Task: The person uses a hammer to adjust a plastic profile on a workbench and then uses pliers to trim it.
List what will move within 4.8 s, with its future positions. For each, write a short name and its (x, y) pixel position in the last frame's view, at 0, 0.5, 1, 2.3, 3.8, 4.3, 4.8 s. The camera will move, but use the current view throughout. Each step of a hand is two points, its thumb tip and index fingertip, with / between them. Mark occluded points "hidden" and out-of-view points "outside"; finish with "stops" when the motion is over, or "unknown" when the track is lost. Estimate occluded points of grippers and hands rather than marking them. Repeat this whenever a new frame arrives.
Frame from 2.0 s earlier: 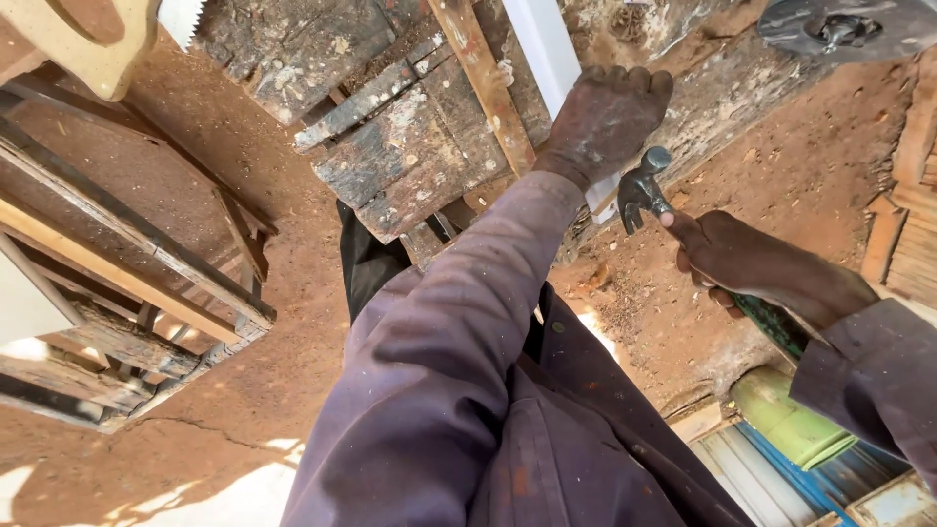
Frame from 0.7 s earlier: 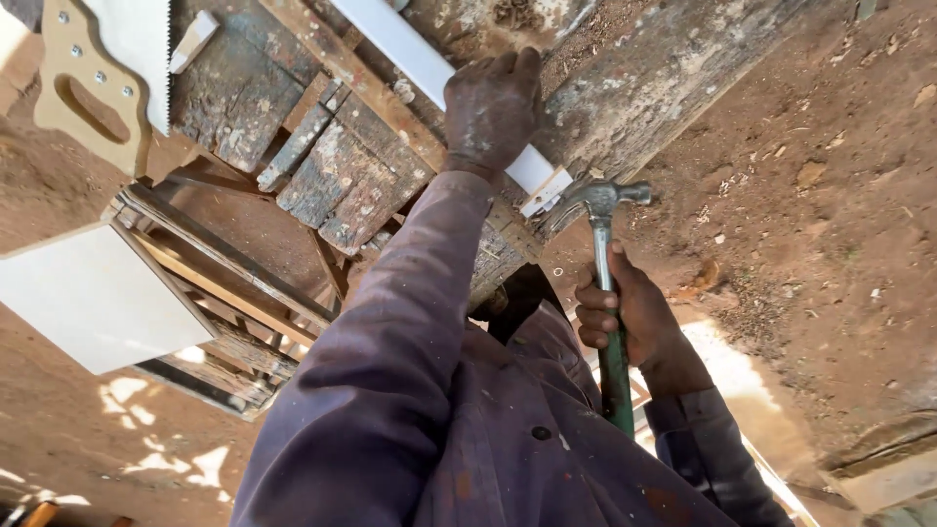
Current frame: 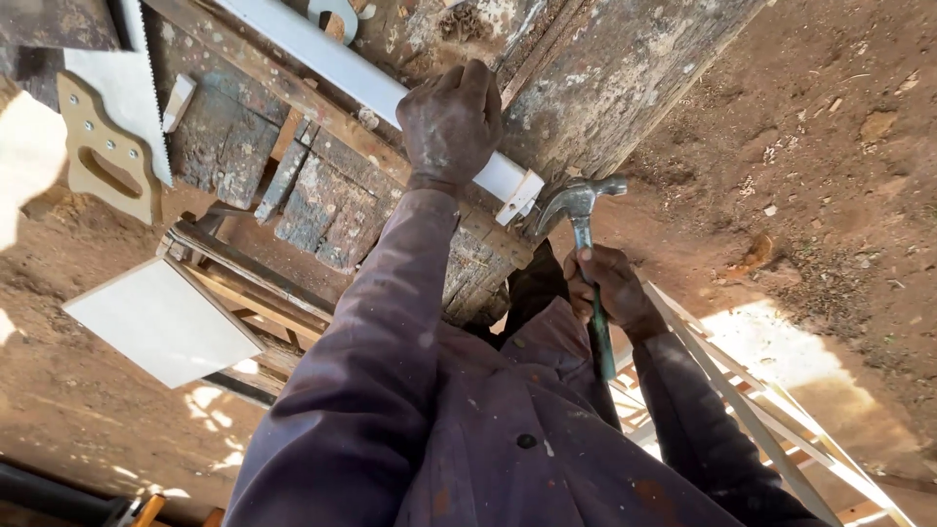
claw hammer with green handle: (589, 271) (600, 256) (612, 228) outside outside hidden hidden
long white profile piece: (373, 88) (353, 80) (347, 80) (391, 59) (417, 62) (417, 62) hidden
left hand: (493, 71)/(481, 87) (499, 73)/(481, 93) (495, 75)/(483, 96) (469, 86)/(479, 112) outside outside outside
right hand: (583, 257)/(566, 279) (592, 235)/(598, 275) (612, 203)/(588, 232) (551, 281)/(551, 273) unknown

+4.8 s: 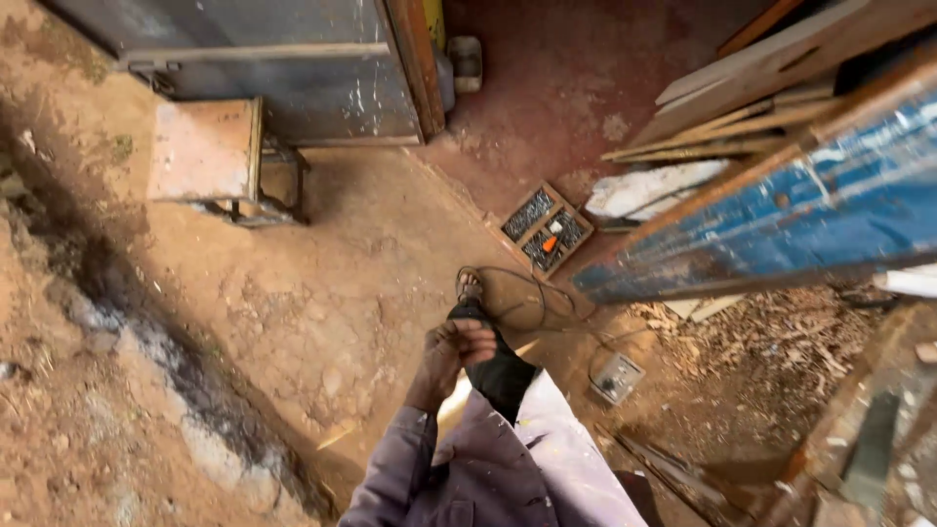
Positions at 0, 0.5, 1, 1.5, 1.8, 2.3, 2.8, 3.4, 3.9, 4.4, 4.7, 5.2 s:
left hand: (471, 333)/(481, 325) (488, 164)/(499, 171) (493, 59)/(497, 98) outside outside outside outside outside outside outside outside outside
right hand: (605, 513)/outside (573, 274)/(570, 284) (567, 296)/(565, 311) (577, 84)/(573, 101) (565, 16)/(557, 37) (657, 14)/(644, 27) outside outside outside outside outside outside

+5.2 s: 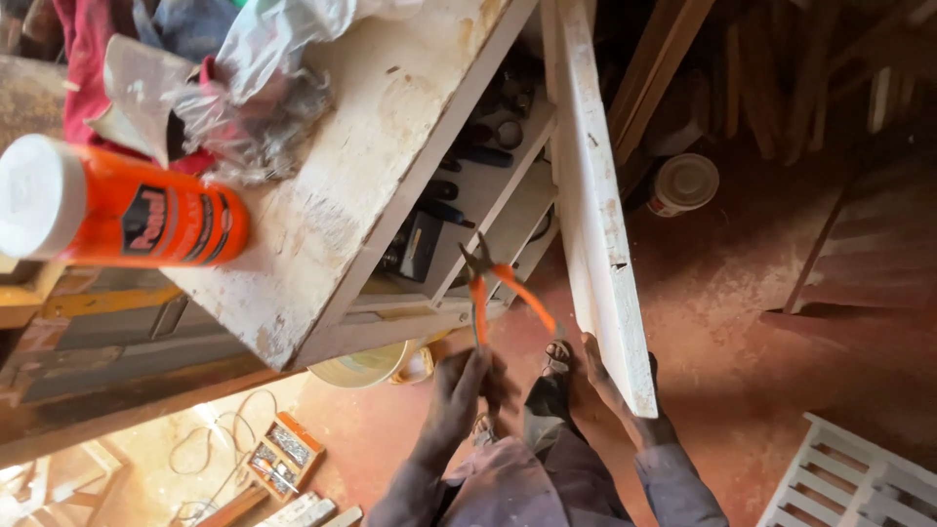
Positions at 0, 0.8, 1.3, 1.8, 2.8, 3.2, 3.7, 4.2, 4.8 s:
orange-handled pliers: (493, 285) outside outside outside outside outside outside outside outside
left hand: (484, 345)/(505, 380) outside outside outside outside outside outside outside outside
right hand: (618, 347)/(587, 331) (279, 503)/(301, 502) outside outside outside outside outside outside outside

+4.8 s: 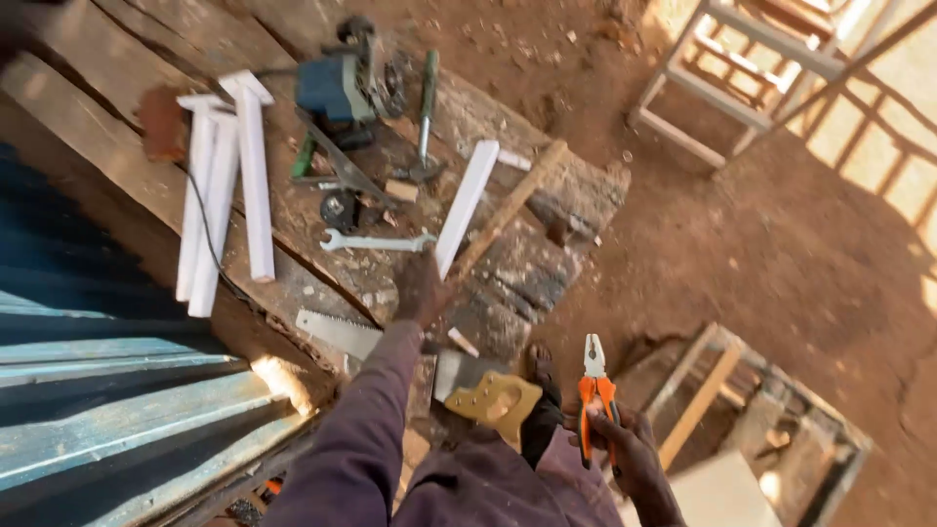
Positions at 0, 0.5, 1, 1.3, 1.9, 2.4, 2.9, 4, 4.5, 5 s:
long white profile piece: (464, 209) (480, 246) (491, 306) (468, 335) (468, 361) (484, 365) (471, 367) (486, 364) (488, 367) (497, 351)
orange-handled pliers: (596, 395) (653, 282) (613, 368) (554, 425) (527, 428) (539, 429) (546, 414) (542, 439) (565, 413) (581, 413)
left hand: (459, 275)/(429, 247) (500, 318)/(463, 303) (513, 338)/(486, 300) (479, 364)/(456, 328) (484, 384)/(463, 354) (512, 380)/(487, 346) (507, 372)/(486, 341) (520, 380)/(500, 348) (547, 378)/(515, 333) (551, 382)/(541, 356)
right hand: (587, 408)/(588, 419) (664, 315)/(623, 291) (622, 409)/(580, 396) (584, 486)/(522, 432) (552, 453)/(496, 456) (565, 500)/(532, 493) (574, 449)/(548, 477) (557, 459)/(529, 498) (583, 405)/(572, 479) (635, 435)/(629, 489)

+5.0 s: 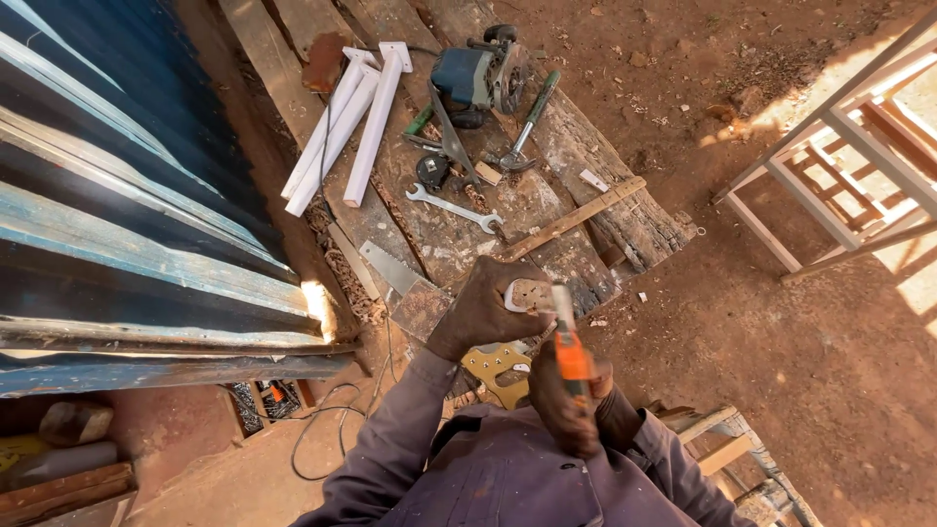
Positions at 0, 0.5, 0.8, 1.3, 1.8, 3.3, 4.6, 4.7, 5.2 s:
long white profile piece: (520, 297) (504, 273) (413, 377) (406, 426) (443, 348) (426, 352) (441, 352) (439, 352) (437, 359)
orange-handled pliers: (571, 356) (629, 368) (566, 336) (508, 333) (504, 331) (507, 348) (532, 383) stops
left hand: (557, 315)/(556, 294) (549, 285)/(535, 277) (500, 308)/(478, 303) (474, 368)/(455, 368) (489, 346)/(463, 344) (487, 334)/(478, 324) (515, 372)/(502, 354) stops
right hand: (609, 387)/(589, 427) (646, 383)/(595, 404) (558, 340)/(561, 367) (509, 332)/(516, 332) (510, 352)/(494, 345) (520, 366)/(495, 377) (530, 411)/(542, 422) (535, 403)/(549, 414) (529, 413)/(540, 410)

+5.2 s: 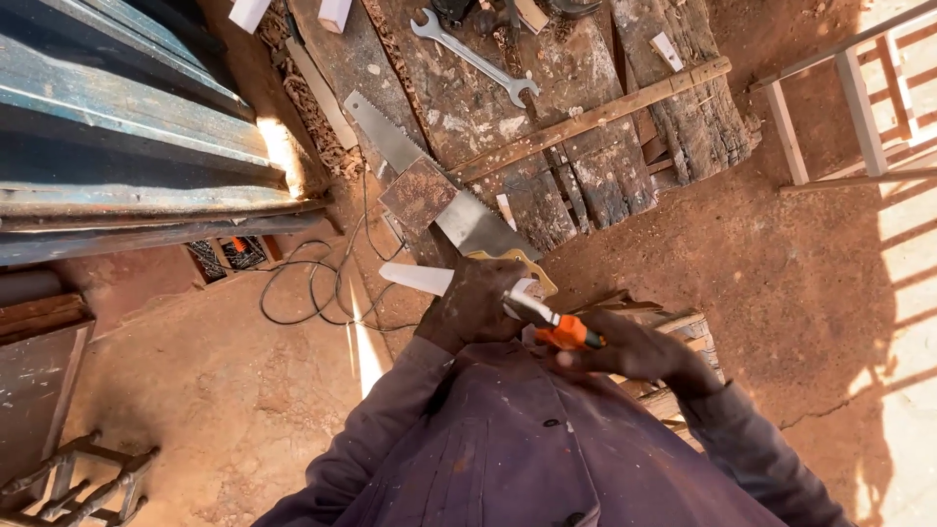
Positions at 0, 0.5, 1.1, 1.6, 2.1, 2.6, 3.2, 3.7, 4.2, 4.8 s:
long white profile piece: (454, 284) (452, 268) (464, 270) (411, 314) (409, 347) (404, 350) (439, 313) (436, 303) (446, 290) (468, 296)
orange-handled pliers: (558, 326) (558, 328) (563, 334) (567, 279) (525, 222) (528, 218) (523, 308) (522, 319) (561, 355) (583, 371)
left hand: (543, 308)/(526, 292) (538, 312)/(529, 287) (528, 329)/(535, 286) (491, 284)/(468, 279) (481, 317)/(466, 310) (475, 318)/(458, 315) (496, 295)/(486, 292) (508, 302)/(500, 298) (524, 350)/(525, 324) (540, 374)/(538, 330)
right hand: (555, 359)/(565, 354) (547, 365)/(541, 357) (568, 368)/(594, 360) (573, 299)/(584, 303) (528, 235)/(534, 246) (538, 253)/(520, 231) (541, 344)/(506, 339) (538, 333)/(506, 361) (553, 405)/(566, 411) (560, 394)/(559, 391)

